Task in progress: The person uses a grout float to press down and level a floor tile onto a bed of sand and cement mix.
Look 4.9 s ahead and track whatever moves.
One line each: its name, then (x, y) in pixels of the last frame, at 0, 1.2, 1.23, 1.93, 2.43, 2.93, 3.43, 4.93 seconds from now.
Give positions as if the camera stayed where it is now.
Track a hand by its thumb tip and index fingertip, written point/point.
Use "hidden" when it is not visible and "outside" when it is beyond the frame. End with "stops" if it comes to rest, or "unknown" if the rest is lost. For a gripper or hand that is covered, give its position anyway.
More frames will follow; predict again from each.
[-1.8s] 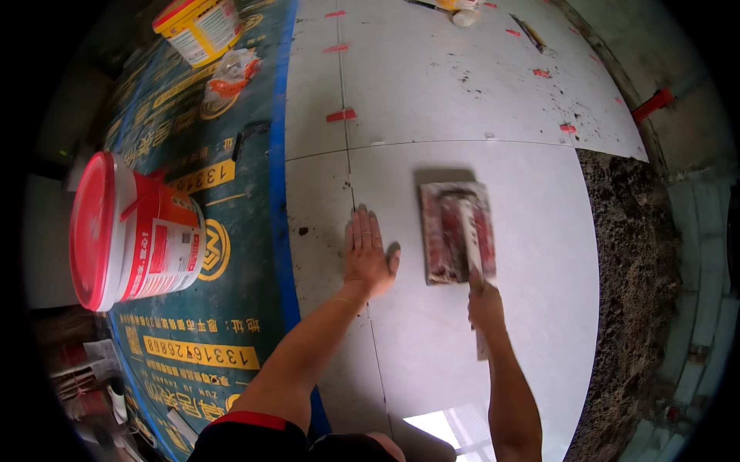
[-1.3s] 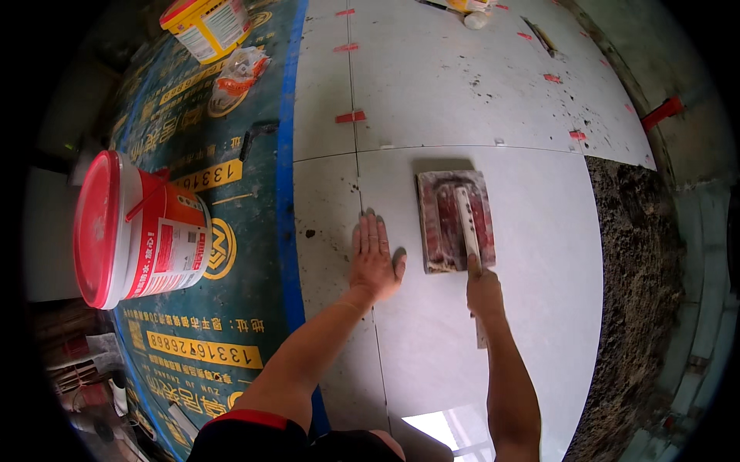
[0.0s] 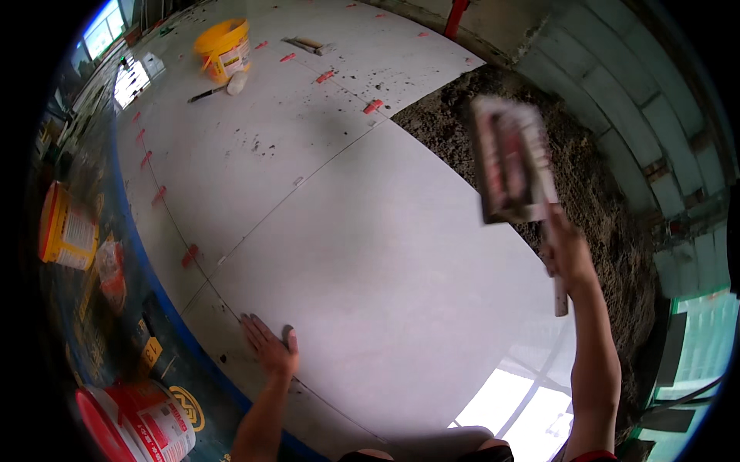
red grout float with white handle: (511, 162) (411, 218) (412, 229) (544, 352) (525, 417) (577, 426) (548, 396) (602, 349)
left hand: (291, 330)/(253, 317) (302, 329)/(261, 314) (303, 327)/(262, 313) (273, 297)/(240, 285) (365, 309)/(337, 276) (407, 429)/(433, 382) (420, 387)/(429, 343) (478, 375)/(463, 367)
right hand: (557, 210)/(545, 242) (424, 242)/(428, 264) (429, 253)/(432, 275) (578, 385)/(562, 408) (519, 442)/(504, 454) (571, 445)/(549, 455) (543, 412)/(523, 418) (589, 383)/(573, 395)

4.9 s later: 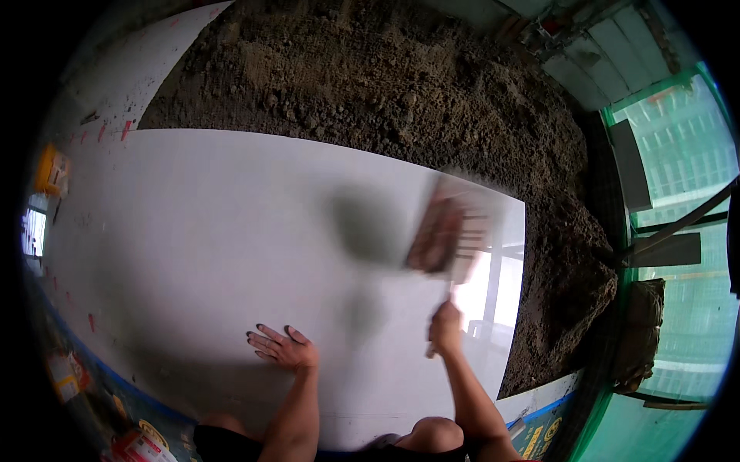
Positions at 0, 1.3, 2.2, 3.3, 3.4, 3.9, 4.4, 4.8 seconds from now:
red grout float with white handle: (452, 229) (510, 229) (454, 324) (522, 337) (579, 357) (528, 341) (474, 341) (442, 355)
left hand: (288, 325)/(257, 325) (273, 326)/(245, 321) (274, 325)/(248, 316) (310, 334)/(277, 312) (307, 333)/(274, 309) (326, 339)/(298, 313) (336, 343)/(310, 315) (352, 351)/(336, 311)
right hand: (448, 287)/(438, 307) (540, 269)/(526, 296) (450, 364)/(441, 384) (534, 376)/(513, 395) (567, 407)/(543, 417) (532, 398)/(512, 414) (497, 383)/(479, 401) (454, 382)/(450, 399)

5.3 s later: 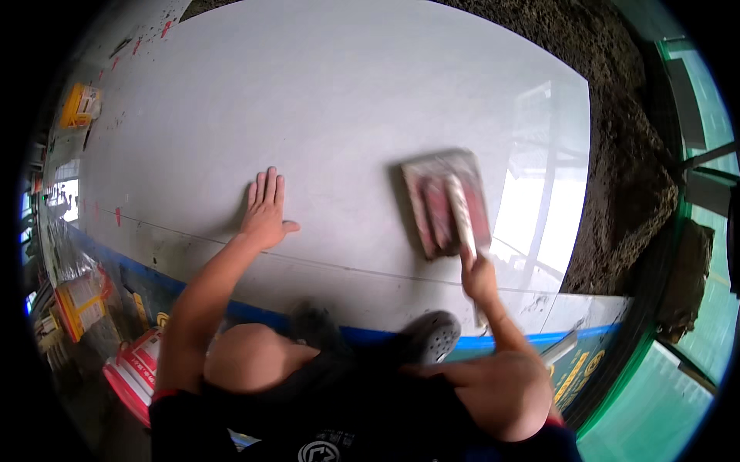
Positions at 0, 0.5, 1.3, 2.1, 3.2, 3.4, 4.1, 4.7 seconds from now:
red grout float with white handle: (447, 206) (462, 175) (395, 197) (395, 199) (395, 199) (395, 199) (630, 129) (654, 82)
left hand: (297, 226)/(278, 177) (299, 255)/(269, 197) (331, 275)/(327, 274) (309, 270)/(308, 272) (293, 263)/(288, 242) (288, 262)/(283, 243) (283, 259)/(280, 239) (303, 167)/(282, 114)
right hand: (465, 249)/(470, 256) (479, 253)/(484, 257) (424, 239)/(428, 263) (463, 268)/(457, 289) (533, 251)/(552, 252) (533, 230)/(530, 230) (616, 224)/(585, 220) (681, 168)/(650, 192)

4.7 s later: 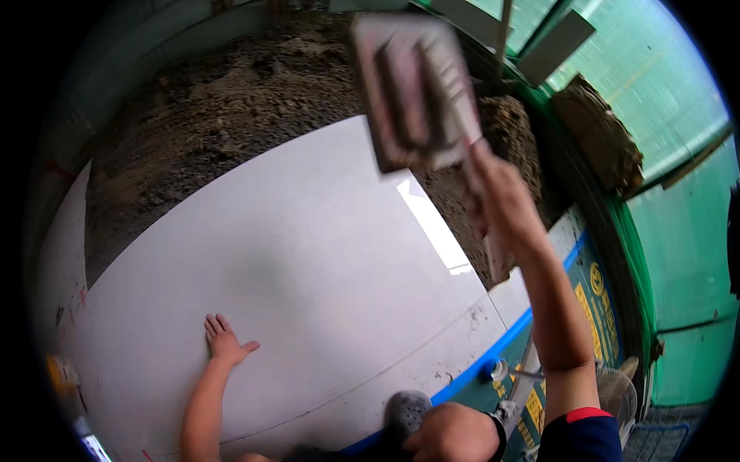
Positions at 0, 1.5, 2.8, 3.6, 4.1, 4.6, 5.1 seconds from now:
red grout float with white handle: (414, 92) (257, 241) (213, 359) (178, 373) (151, 136) (317, 229) (331, 265)
left hand: (255, 346)/(215, 316) (286, 342)/(249, 310) (225, 416)/(205, 416) (245, 428)/(226, 432) (235, 432)/(214, 436) (235, 434)/(203, 415) (286, 410)/(259, 366)
right hand: (480, 142)/(472, 189) (274, 249)/(291, 257) (215, 361)/(237, 371) (180, 381)/(199, 383) (164, 170)/(204, 205) (332, 243)/(351, 265) (349, 290)/(362, 311)

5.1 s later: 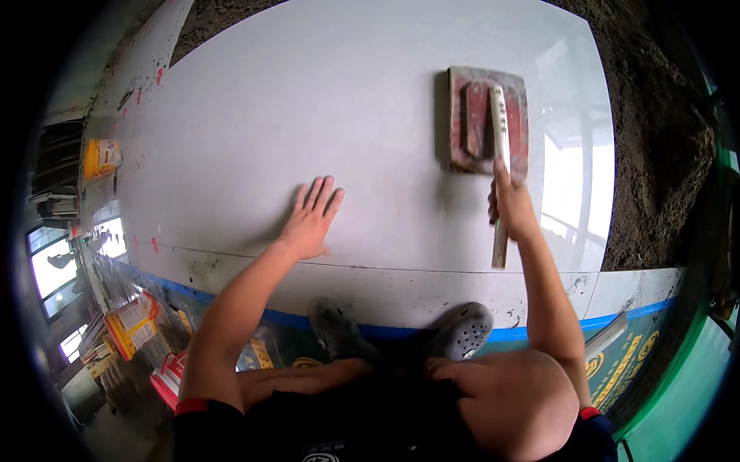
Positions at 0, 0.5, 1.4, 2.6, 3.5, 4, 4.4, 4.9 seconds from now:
red grout float with white handle: (488, 122) (608, 93) (561, 128) (480, 33) outside outside outside (510, 6)
left hand: (333, 251)/(334, 189) (419, 270)/(406, 196) (433, 138)/(383, 128) (429, 78)/(391, 72) (442, 86)/(408, 86) (450, 87)/(418, 89) (427, 86)/(393, 84) (423, 77)/(390, 67)
right hand: (500, 160)/(496, 192) (676, 179)/(640, 210) (580, 157)/(569, 188) (509, 42)/(522, 67) outside outside outside (553, 15)/(564, 45)

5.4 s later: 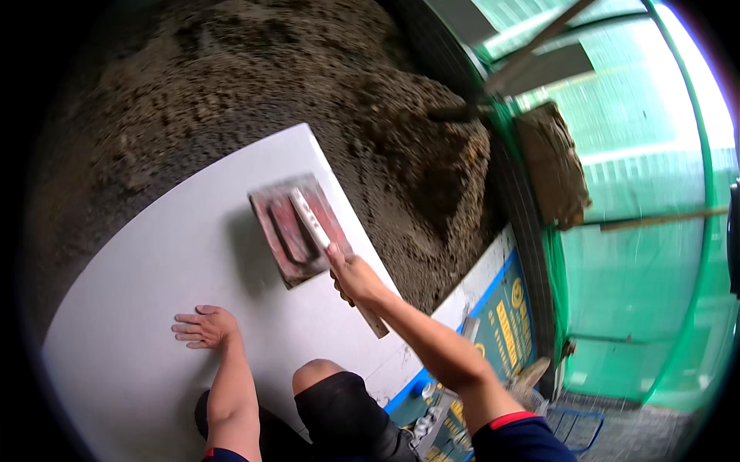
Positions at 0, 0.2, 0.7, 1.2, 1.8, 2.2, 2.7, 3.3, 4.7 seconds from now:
red grout float with white handle: (299, 230) (360, 214) (391, 259) (395, 278) (351, 324) (351, 324) (351, 324) (351, 324) (318, 333)
blue round-based height gauge with ruler: (423, 388) (423, 388) (423, 388) (423, 388) (426, 381) (427, 379) (295, 137) (281, 142) hidden
left hand: (198, 308)/(175, 318) (188, 306)/(166, 317) (183, 298)/(160, 309) (183, 295)/(159, 307) (185, 294)/(161, 305) (199, 299)/(172, 308) (204, 298)/(177, 305) (205, 301)/(176, 309) (229, 317)/(206, 307)
right hand: (331, 245)/(338, 282) (399, 314)/(386, 319) (418, 348)/(405, 354) (420, 350)/(407, 361) (414, 379)/(423, 381) (421, 378)/(429, 376) (291, 148)/(296, 138) (308, 208)/(316, 195) (342, 368)/(344, 375)

